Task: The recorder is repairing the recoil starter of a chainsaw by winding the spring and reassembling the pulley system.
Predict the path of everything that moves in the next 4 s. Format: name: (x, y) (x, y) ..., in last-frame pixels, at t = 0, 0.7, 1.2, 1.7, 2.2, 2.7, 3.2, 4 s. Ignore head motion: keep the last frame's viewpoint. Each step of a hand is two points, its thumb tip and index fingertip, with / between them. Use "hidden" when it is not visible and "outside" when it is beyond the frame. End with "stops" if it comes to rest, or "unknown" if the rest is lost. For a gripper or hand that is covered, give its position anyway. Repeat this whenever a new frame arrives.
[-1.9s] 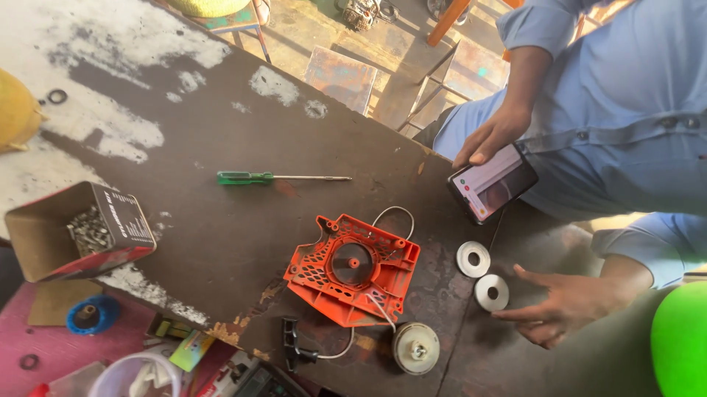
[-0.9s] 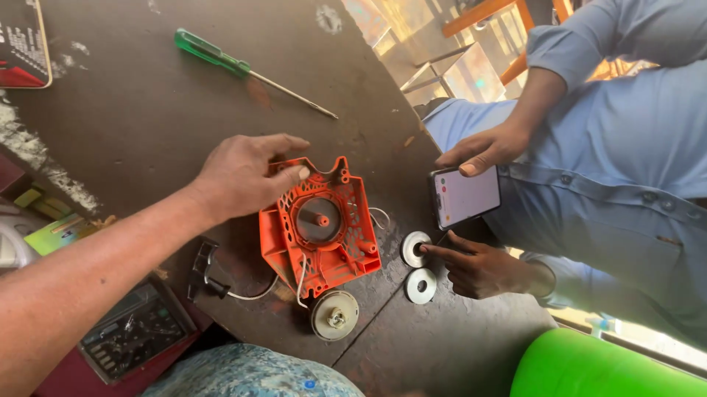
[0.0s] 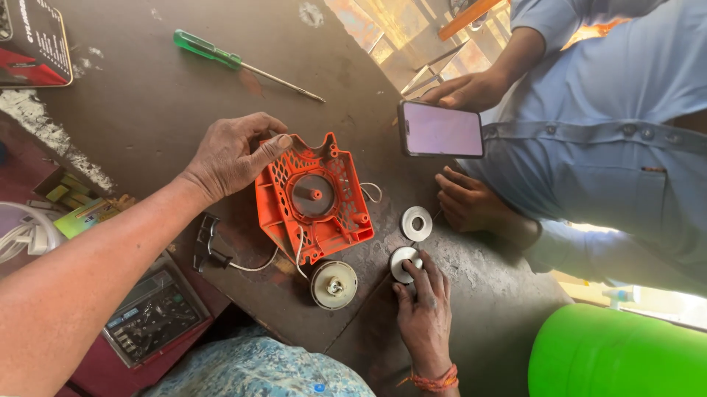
orange recoil starter housing: (313, 202) (331, 190) (326, 190) (337, 194) (340, 195) (346, 205) (346, 205) (346, 219)
silver recoil spring disc: (405, 265) (427, 261) (329, 201) (314, 186) (308, 185) (315, 188) (318, 189) (320, 206)
left hand: (291, 144)/(281, 135) (293, 142)/(288, 112) (266, 140)/(256, 127) (304, 187)/(301, 195) (274, 180)/(260, 150) (282, 179)/(275, 132) (286, 177)/(277, 136) (290, 181)/(287, 154)
right hand: (397, 286)/(408, 263) (430, 256)/(434, 241) (341, 195)/(333, 174) (311, 210)/(304, 152) (316, 206)/(286, 163) (321, 212)/(292, 167) (315, 213)/(300, 165) (321, 233)/(301, 180)

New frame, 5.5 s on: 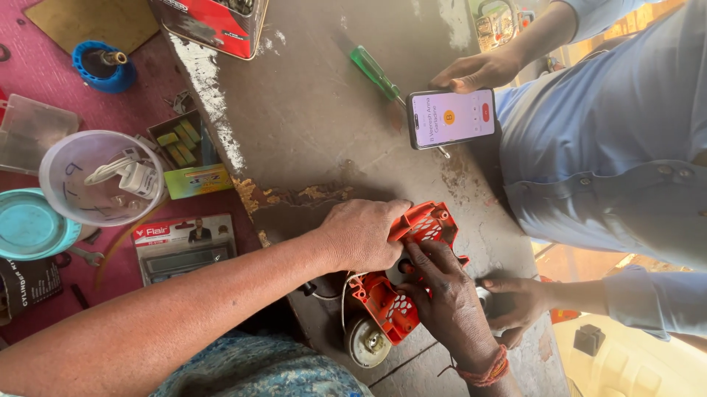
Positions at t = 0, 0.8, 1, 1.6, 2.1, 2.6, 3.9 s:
left hand: (397, 243)/(407, 208) (383, 256)/(403, 203) (383, 257)/(403, 205) (382, 254)/(403, 201) (381, 250)/(405, 192) (382, 250)/(407, 192) (417, 179)/(405, 146)

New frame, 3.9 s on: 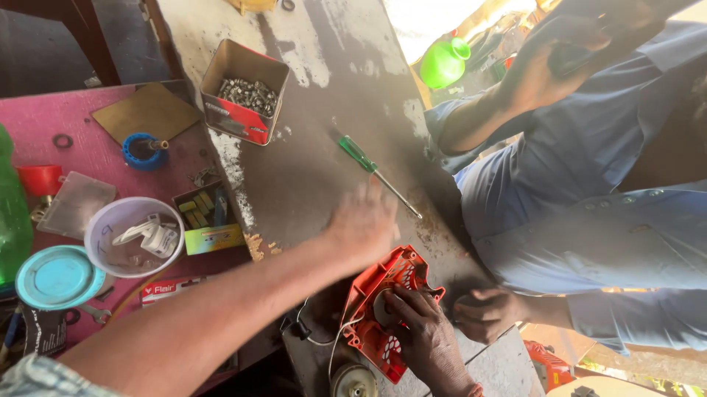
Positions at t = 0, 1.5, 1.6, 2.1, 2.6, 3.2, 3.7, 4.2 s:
green-handled screwdriver: (379, 176) hidden hidden (446, 394) outside outside outside outside
left hand: (392, 232)/(381, 207) (386, 373)/(381, 357) (383, 368)/(378, 354) outside/(394, 386) outside outside outside/(414, 390) outside/(415, 387)
right hand: (391, 329)/(387, 295) (399, 381)/(402, 378) (402, 384)/(406, 379) outside outside outside outside/(448, 395) outside

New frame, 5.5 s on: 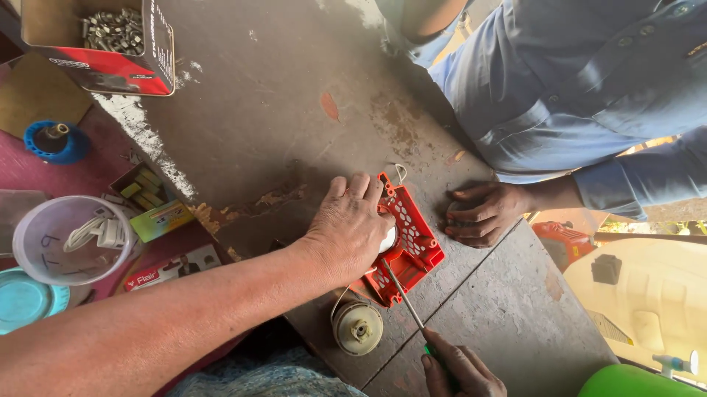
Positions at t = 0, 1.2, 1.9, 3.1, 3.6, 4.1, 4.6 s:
green-handled screwdriver: (420, 325) (403, 327) (405, 324) (414, 316) (413, 312) (394, 314) (407, 310)
right hand: (431, 355)/(433, 330) (407, 350)/(409, 324) (409, 351)/(406, 318) (421, 351)/(415, 312) (423, 342)/(414, 307) (392, 347)/(395, 305) (414, 341)/(406, 303)

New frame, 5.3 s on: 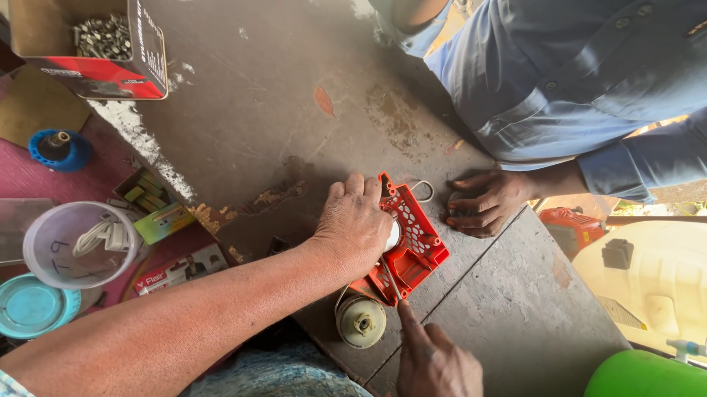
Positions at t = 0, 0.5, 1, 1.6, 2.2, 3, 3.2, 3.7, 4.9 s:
left hand: (377, 239)/(363, 223) (371, 240)/(368, 226) (381, 232)/(372, 222) (375, 239)/(366, 221) (374, 236)/(371, 214) (376, 235)/(387, 212) (370, 249)/(393, 211) (374, 243)/(384, 208) (373, 253)/(387, 222)

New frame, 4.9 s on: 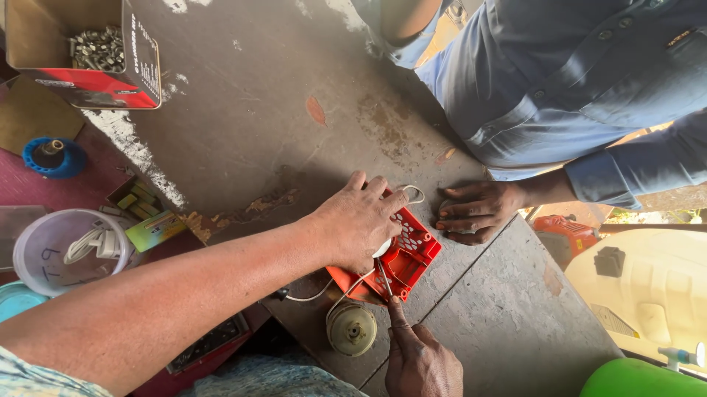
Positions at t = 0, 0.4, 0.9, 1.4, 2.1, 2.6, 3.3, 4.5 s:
left hand: (364, 262)/(378, 231) (371, 258)/(387, 240) (366, 260)/(391, 240) (366, 264)/(390, 243) (365, 272)/(394, 244) (388, 245)/(383, 241) (354, 251)/(403, 234) (355, 236)/(370, 212)
right hand: (393, 334)/(392, 293) (393, 336)/(392, 293) (408, 324)/(400, 286) (400, 332)/(395, 290) (394, 334)/(392, 293) stops

